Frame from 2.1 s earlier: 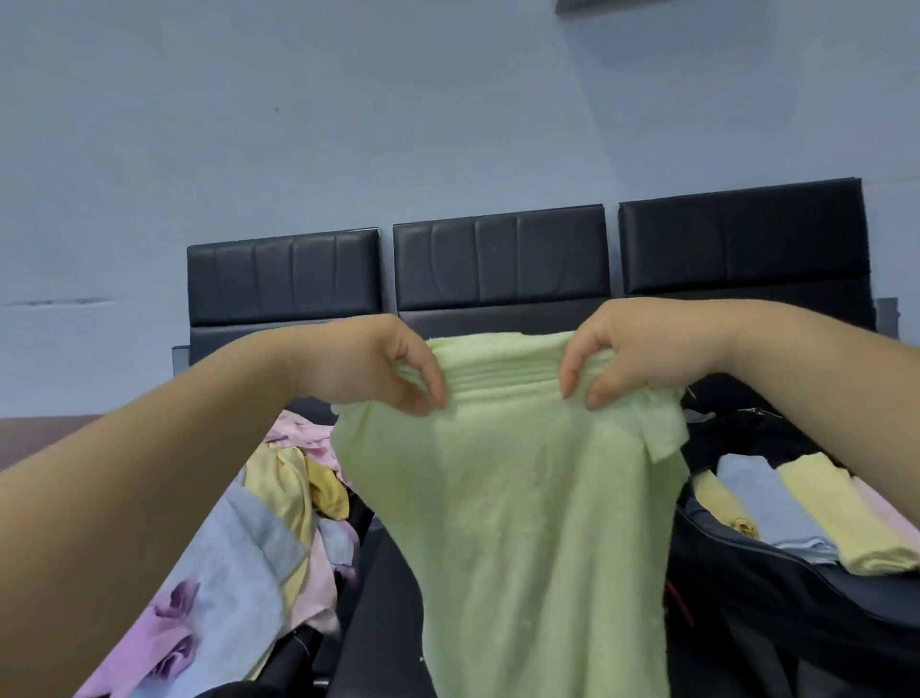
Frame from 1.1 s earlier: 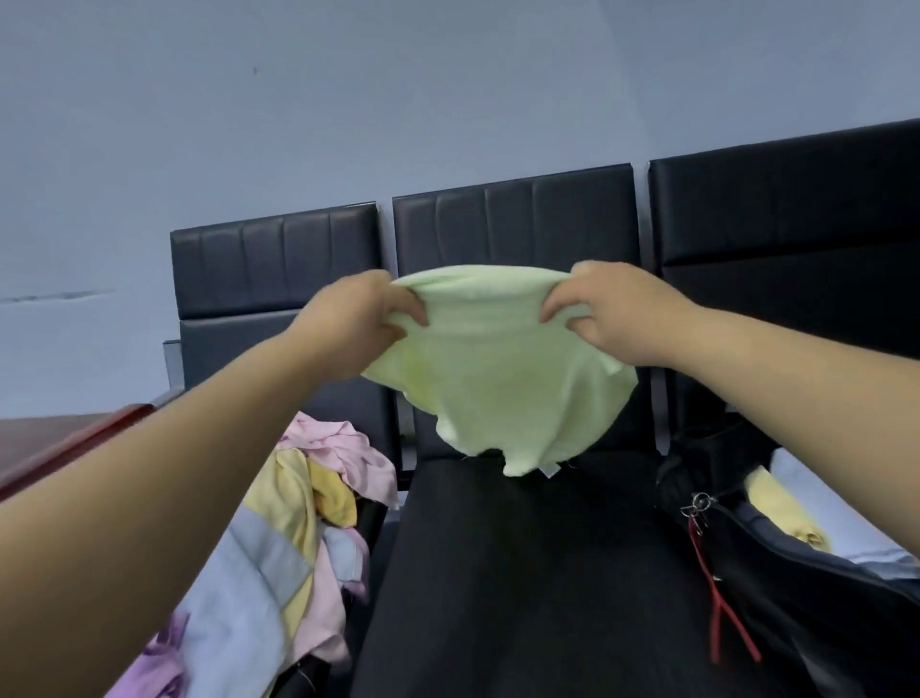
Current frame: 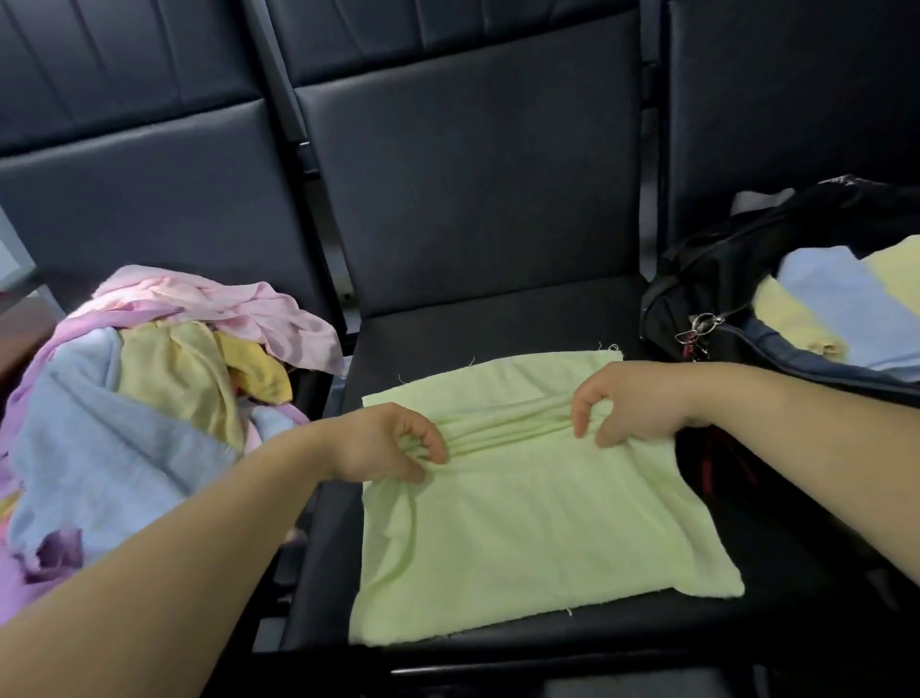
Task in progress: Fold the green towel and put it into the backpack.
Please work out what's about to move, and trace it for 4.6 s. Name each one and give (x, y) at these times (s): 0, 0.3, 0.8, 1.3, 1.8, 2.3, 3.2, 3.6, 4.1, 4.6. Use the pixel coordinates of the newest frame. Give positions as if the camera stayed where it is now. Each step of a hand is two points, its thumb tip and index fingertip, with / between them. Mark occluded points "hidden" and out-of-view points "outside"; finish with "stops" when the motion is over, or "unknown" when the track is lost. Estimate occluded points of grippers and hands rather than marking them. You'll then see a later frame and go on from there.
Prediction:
light green towel: (535, 504) (533, 513) (538, 548) (533, 534) (529, 518) (531, 515) (518, 509) (450, 308) (463, 277) (497, 456)
left hand: (422, 478)/(443, 463) (418, 478)/(437, 466) (403, 458)/(415, 449) (382, 419)/(392, 419) (376, 417)/(383, 419) (372, 424)/(368, 423) (339, 404)/(340, 403) (254, 200)/(252, 194) (262, 293)/(269, 284) (332, 427)/(339, 419)
right hand: (601, 443)/(579, 439) (598, 443)/(573, 441) (589, 455)/(569, 436) (563, 384)/(559, 370) (601, 388)/(583, 382) (597, 392)/(588, 377) (600, 352)/(589, 352) (604, 115)/(585, 116) (652, 222)/(630, 220) (631, 384)/(610, 374)

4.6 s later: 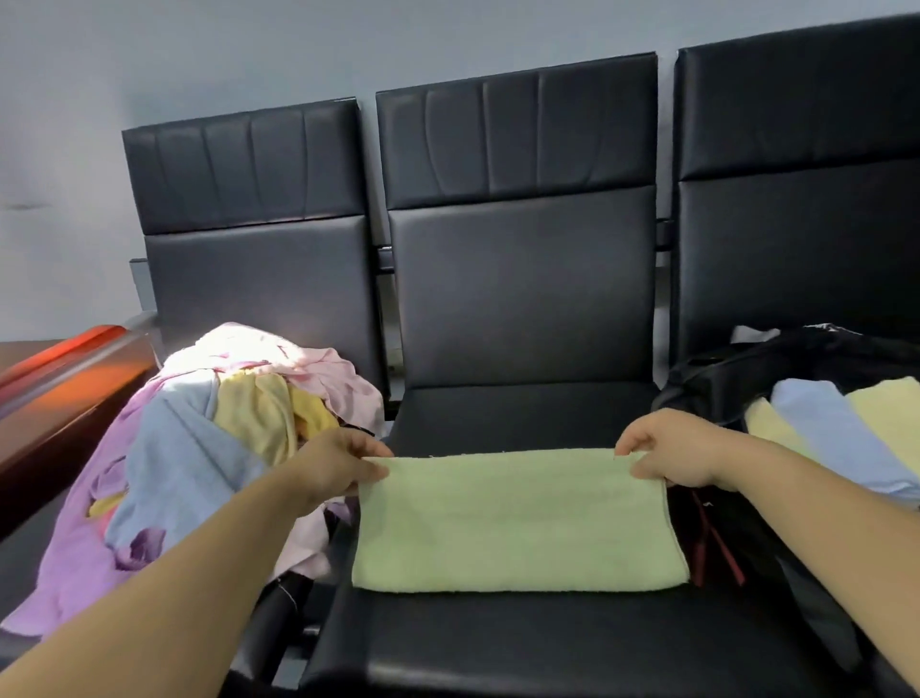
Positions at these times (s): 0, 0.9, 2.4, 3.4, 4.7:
light green towel: (515, 521) (530, 519) (538, 578) (524, 535) (530, 550)
left hand: (380, 475)/(386, 470) (497, 506)/(495, 479) (469, 515)/(469, 510) (497, 588)/(508, 562) (476, 532)/(468, 507)
right hand: (634, 474)/(616, 463) (603, 520)/(580, 514) (587, 526)/(576, 513) (556, 595)/(545, 568) (580, 534)/(570, 506)

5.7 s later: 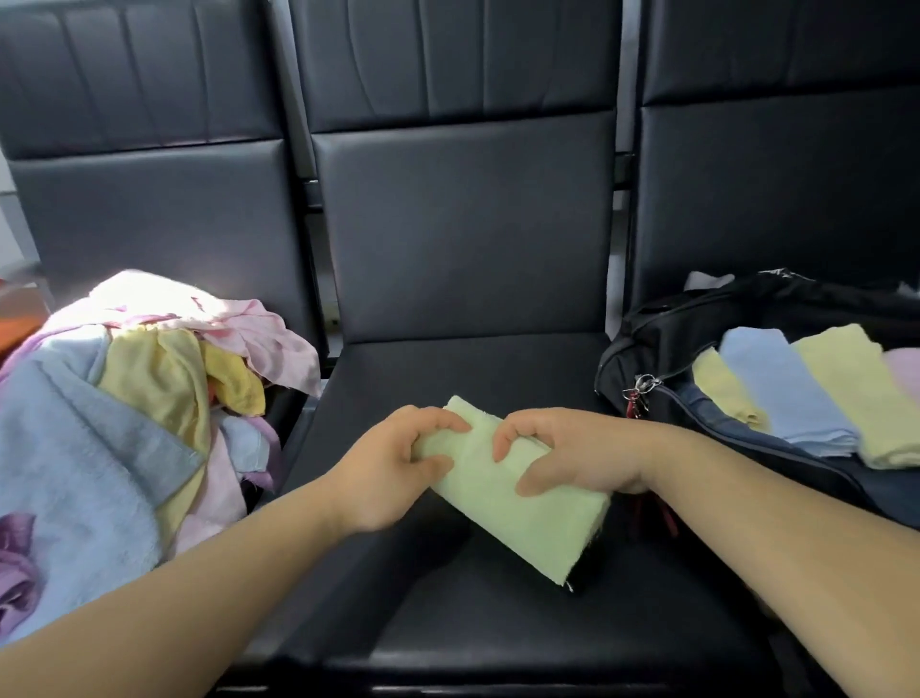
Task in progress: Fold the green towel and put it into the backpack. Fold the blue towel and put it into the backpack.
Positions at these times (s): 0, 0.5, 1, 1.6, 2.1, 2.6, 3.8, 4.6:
light green towel: (510, 494) (781, 324) (720, 338) (688, 367) (699, 367) (719, 377) stops
light blue towel: (79, 461) (79, 461) (79, 461) (79, 461) (79, 461) (79, 461) (63, 483) (296, 480)
black backpack: (791, 468) (791, 468) (849, 465) (917, 427) outside (775, 427) stops
left hand: (442, 460)/(467, 431) (676, 344)/(688, 314) (650, 313)/(661, 285) (656, 303)/(671, 248) (653, 321)/(663, 270) (447, 361)/(445, 313) (27, 416)/(43, 401) (275, 436)/(303, 421)
right hand: (519, 492)/(496, 466) (790, 327)/(793, 288) (725, 353)/(727, 320) (690, 365)/(694, 336) (696, 371)/(708, 339) (545, 368)/(541, 317) (114, 443)/(106, 402) (412, 421)/(393, 407)

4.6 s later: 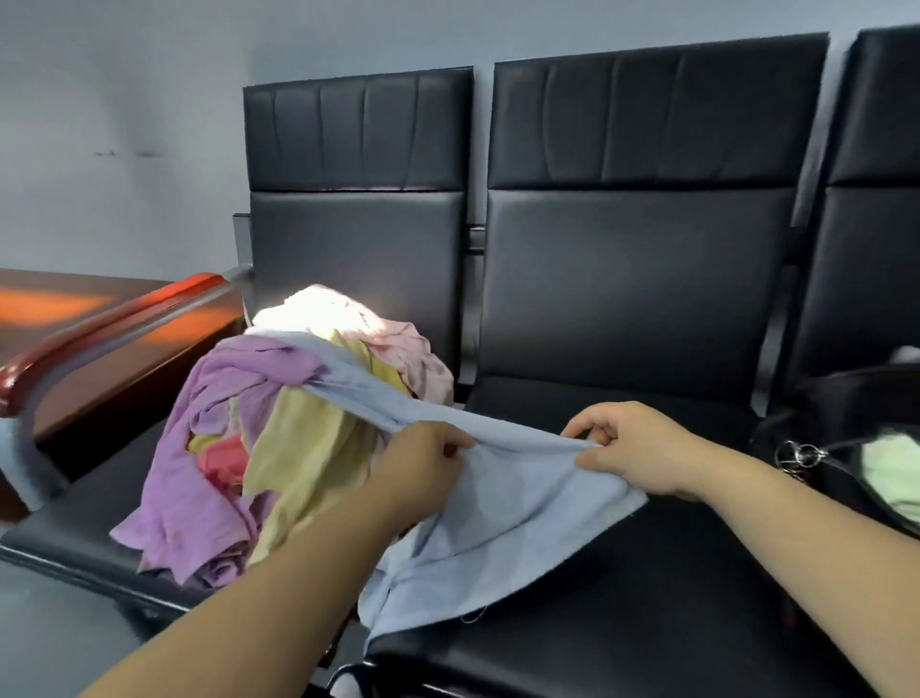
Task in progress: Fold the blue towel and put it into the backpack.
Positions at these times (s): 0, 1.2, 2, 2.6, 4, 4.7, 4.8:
light blue towel: (482, 496) (599, 529) (688, 501) (718, 506) (690, 488) (677, 487) (674, 491)
left hand: (451, 452)/(473, 442) (543, 495)/(570, 493) (606, 427)/(633, 437) (595, 415)/(626, 431) (622, 438)/(636, 434) (592, 519)/(609, 513) (586, 477)/(607, 490)
right hand: (581, 463)/(564, 446) (656, 516)/(637, 503) (713, 463)/(701, 456) (701, 501)/(703, 485) (694, 475)/(684, 482) (706, 449)/(696, 450) (684, 461)/(685, 461)

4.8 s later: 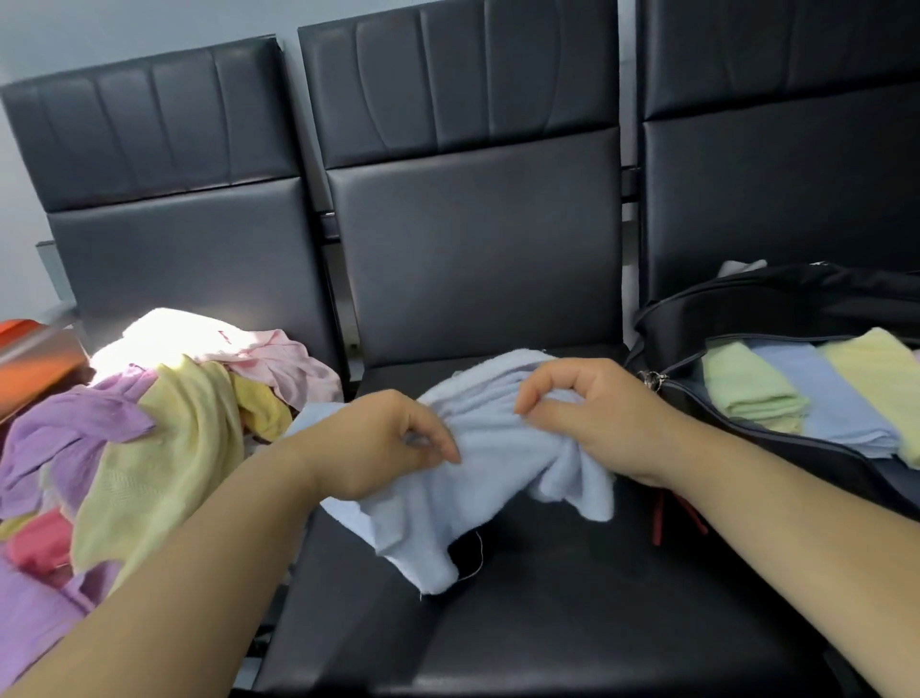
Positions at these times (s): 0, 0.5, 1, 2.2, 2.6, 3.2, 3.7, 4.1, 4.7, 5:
light blue towel: (474, 461) (480, 429) (484, 428) (485, 463) (500, 460) (493, 480) (462, 429) (481, 413) (414, 241) (411, 193)
left hand: (440, 457)/(460, 465) (452, 477)/(464, 470) (439, 414)/(452, 418) (418, 396)/(439, 403) (454, 471)/(466, 458) (436, 419)/(444, 418) (330, 346)/(357, 341) (252, 227)/(296, 202) (258, 74)/(311, 76) (273, 163)/(328, 149)
right hand: (523, 417)/(516, 419) (544, 402)/(541, 401) (546, 406)/(533, 408) (544, 482)/(535, 454) (581, 411)/(561, 402) (564, 465)/(554, 445) (572, 395)/(541, 356) (584, 211)/(535, 176) (483, 71)/(446, 76) (499, 151)/(479, 157)

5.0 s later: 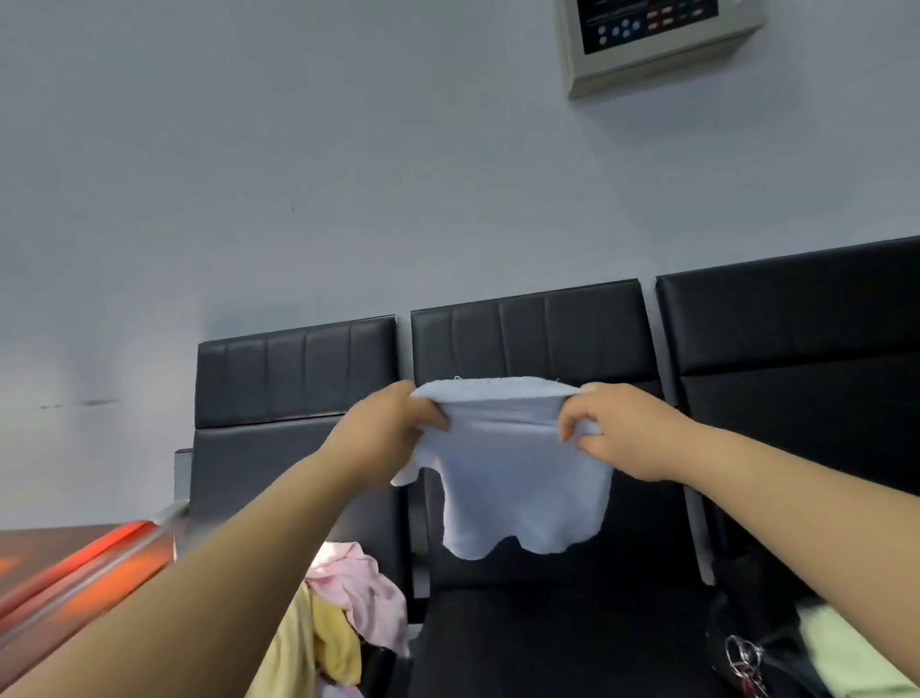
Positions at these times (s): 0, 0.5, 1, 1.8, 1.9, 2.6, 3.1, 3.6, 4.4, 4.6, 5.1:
light blue towel: (510, 468) outside outside outside outside outside outside outside outside outside (512, 543)
left hand: (408, 440)/(449, 432) outside outside outside outside outside outside outside outside outside (374, 460)/(385, 455)
right hand: (578, 440)/(565, 448) outside outside outside outside outside outside outside outside outside (636, 435)/(631, 429)

